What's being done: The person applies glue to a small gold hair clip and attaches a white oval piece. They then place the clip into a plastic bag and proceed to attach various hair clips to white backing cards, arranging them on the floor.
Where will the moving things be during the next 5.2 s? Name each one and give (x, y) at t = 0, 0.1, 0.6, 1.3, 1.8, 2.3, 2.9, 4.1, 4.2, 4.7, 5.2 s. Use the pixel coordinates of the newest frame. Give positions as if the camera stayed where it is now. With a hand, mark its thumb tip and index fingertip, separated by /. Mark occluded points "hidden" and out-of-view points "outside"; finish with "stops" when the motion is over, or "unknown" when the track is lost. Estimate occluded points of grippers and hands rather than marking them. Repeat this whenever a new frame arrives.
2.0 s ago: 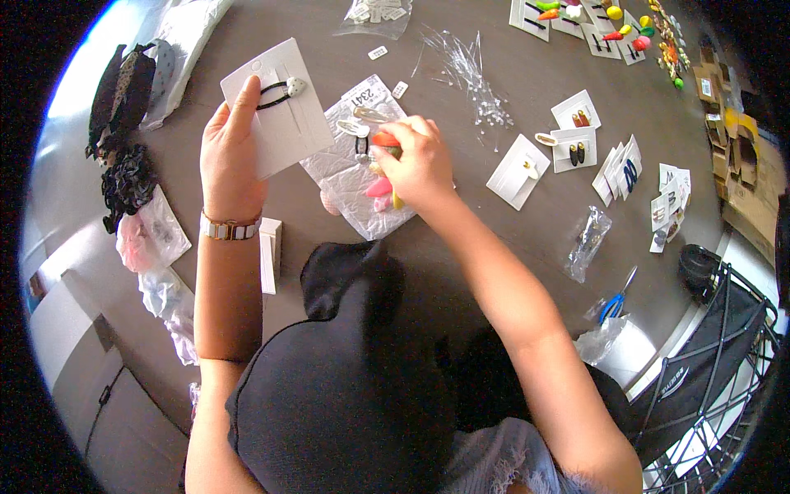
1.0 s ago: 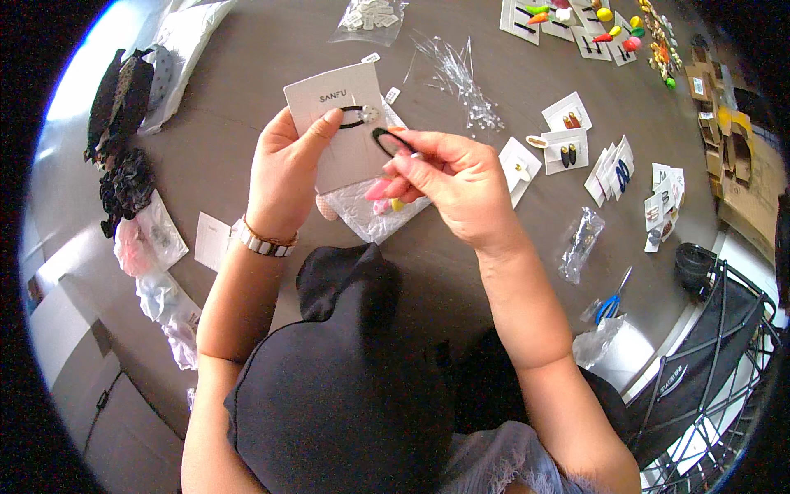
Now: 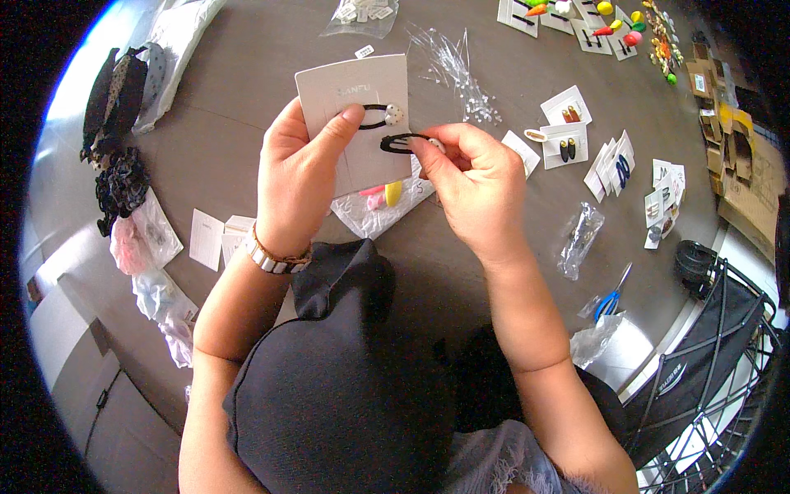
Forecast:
white backing card with black clip: (355, 123) (356, 124) (360, 121) (372, 130) (396, 121) (612, 132) (662, 207) stops
black oval snap hair clip: (409, 144) (409, 145) (384, 145) (386, 151) (395, 140) (603, 132) (659, 209) stops
white SANFU backing card: (241, 240) (241, 240) (241, 240) (241, 240) (241, 240) (241, 240) (241, 240) (241, 240) (240, 257) (239, 268) (241, 254)
cream snap clip with beige bead: (355, 112) (355, 112) (355, 112) (355, 112) (355, 112) (355, 112) (355, 112) (398, 97) (413, 112) (423, 125) (405, 123)
left hand: (352, 109)/(359, 96) (353, 111)/(362, 98) (360, 109)/(370, 96) (390, 136)/(380, 106) (346, 103)/(380, 103) (367, 168)/(360, 137) (346, 148)/(322, 102) (255, 216)/(232, 196) (255, 245)/(219, 225) (240, 264)/(222, 257) (227, 238)/(230, 226)
right hand: (413, 143)/(415, 138) (416, 144)/(417, 139) (407, 143)/(406, 132) (412, 139)/(421, 132) (422, 142)/(421, 140) (605, 147)/(602, 147) (615, 164)/(616, 159) (396, 105)/(396, 105) (416, 117)/(409, 113) (427, 130)/(426, 114) (421, 130)/(415, 123)

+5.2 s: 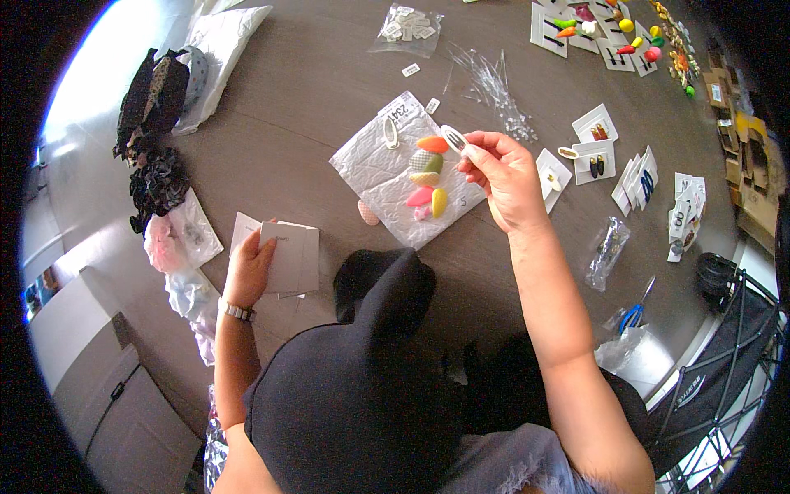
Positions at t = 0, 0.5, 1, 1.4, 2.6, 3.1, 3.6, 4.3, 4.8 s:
white SANFU backing card: (289, 257) (302, 216) (418, 205) (461, 208) (475, 179) (479, 186) (472, 185) (329, 138) (308, 143)
cream snap clip with beige bead: (457, 141) (428, 160) hidden hidden (486, 189) (475, 193) (476, 182) (327, 129) (323, 134)
left hand: (271, 242)/(275, 231) (285, 189)/(300, 183) (402, 181)/(412, 179) (440, 182)/(446, 181) (450, 156)/(453, 151) (455, 157)/(461, 154) (463, 169)/(465, 153) (311, 130)/(312, 119) (303, 135)/(309, 125)
right hand: (469, 147)/(464, 141) (452, 172)/(443, 164) (445, 183)/(447, 181) (470, 183)/(472, 179) (499, 195)/(510, 201) (483, 199)/(497, 203) (471, 189)/(487, 185) (441, 148)/(446, 140) (387, 137)/(398, 134)

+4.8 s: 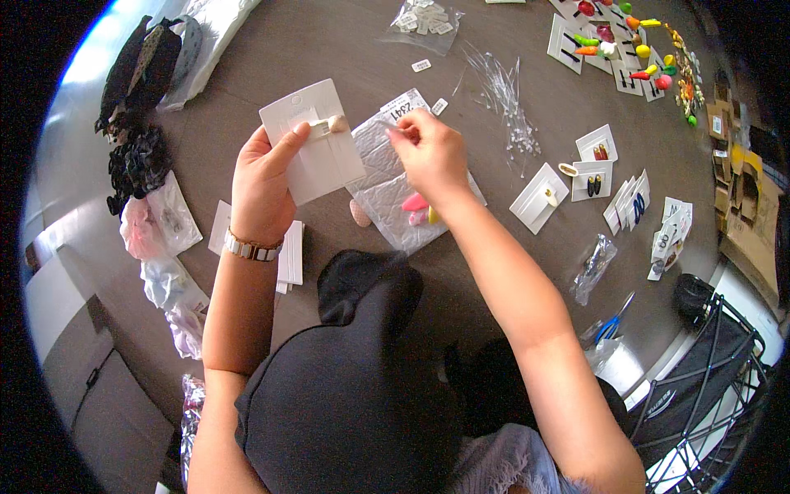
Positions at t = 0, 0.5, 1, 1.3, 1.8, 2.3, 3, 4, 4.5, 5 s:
white SANFU backing card: (311, 141) (372, 167) (397, 180) (404, 161) (413, 160) (418, 163) (398, 163) (494, 178) (673, 222) (673, 222)
cream snap clip with beige bead: (322, 126) (398, 161) (445, 185) (456, 167) (468, 171) (462, 170) hidden (563, 202) hidden hidden
cream oval snap hair clip: (390, 126) (464, 169) (483, 177) (512, 173) (487, 204) (475, 206) (500, 186) (579, 228) hidden hidden
left hand: (302, 126)/(308, 115) (371, 147)/(403, 139) (425, 173)/(435, 152) (432, 156)/(438, 140) (447, 155)/(454, 140) (443, 160)/(447, 145) (432, 171)/(434, 143) (521, 216)/(524, 172) (482, 204)/(488, 193) (389, 214)/(362, 154)
right hand: (389, 134)/(401, 132) (465, 169)/(461, 156) (475, 174)/(475, 171) (508, 173)/(509, 163) (478, 206)/(494, 199) (466, 201)/(483, 180) (483, 208)/(495, 193) (568, 226)/(575, 211) (647, 241)/(646, 240) (529, 193)/(531, 186)

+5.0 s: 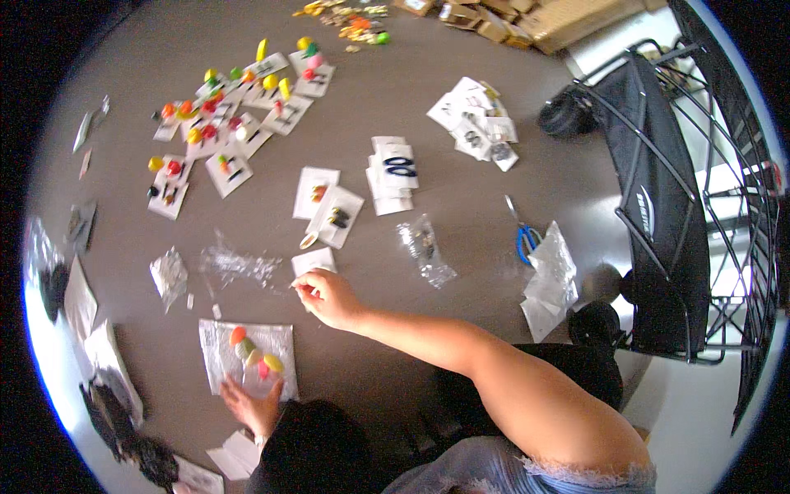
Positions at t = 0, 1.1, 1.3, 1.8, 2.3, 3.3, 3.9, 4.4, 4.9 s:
bright pink oval hair clip: (263, 368) (263, 368) (263, 368) (263, 368) (263, 368) (247, 360) (242, 367) (242, 379) (249, 369)
pale pink patterned hair clip: hidden hidden hidden hidden (262, 384) (266, 347) (260, 341) (251, 358) (251, 349)
left hand: (274, 382)/(223, 371) (271, 379)/(247, 369) (267, 379)/(259, 376) (265, 379)/(262, 374) (263, 391)/(259, 391) (246, 358)/(243, 359) (243, 370)/(241, 367) (246, 387)/(243, 391) (247, 373)/(243, 362)
right hand: (301, 291)/(299, 285) (275, 337)/(278, 330) (280, 334)/(277, 323) (279, 343)/(263, 327) (272, 366)/(268, 360) (269, 344)/(270, 346) (266, 341)/(260, 342) (260, 357)/(261, 355) (256, 344)/(251, 344)

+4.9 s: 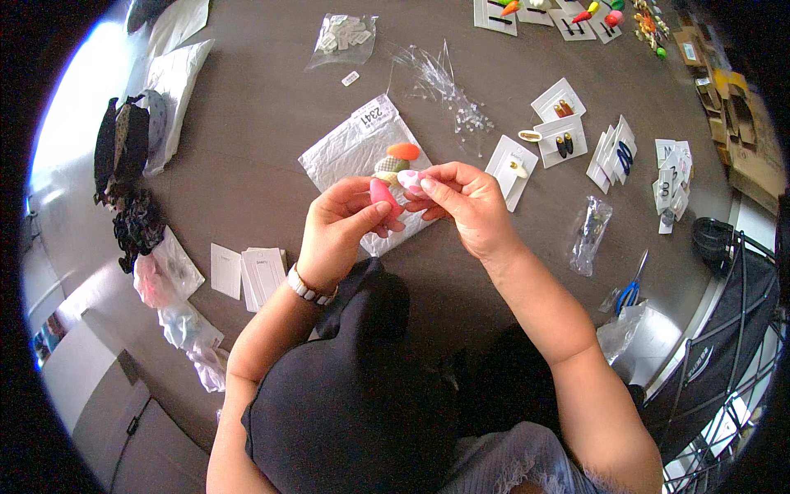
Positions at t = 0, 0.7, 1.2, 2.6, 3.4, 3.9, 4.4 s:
bright pink oval hair clip: (384, 199) (355, 186) (348, 180) (366, 201) (367, 201) (370, 205) (388, 205)
pale pink patterned hair clip: (413, 182) (420, 177) (427, 175) (433, 171) (424, 176) (425, 181) (402, 196)
left hand: (384, 203)/(386, 186) (354, 188)/(360, 184) (337, 176)/(351, 176) (363, 198)/(367, 194) (364, 198)/(369, 195) (362, 192)/(374, 204) (379, 197)/(385, 193)
right hand: (428, 182)/(416, 176) (429, 179)/(421, 175) (435, 169)/(425, 174) (434, 173)/(427, 168) (431, 170)/(425, 178) (428, 172)/(419, 184) (410, 198)/(405, 191)

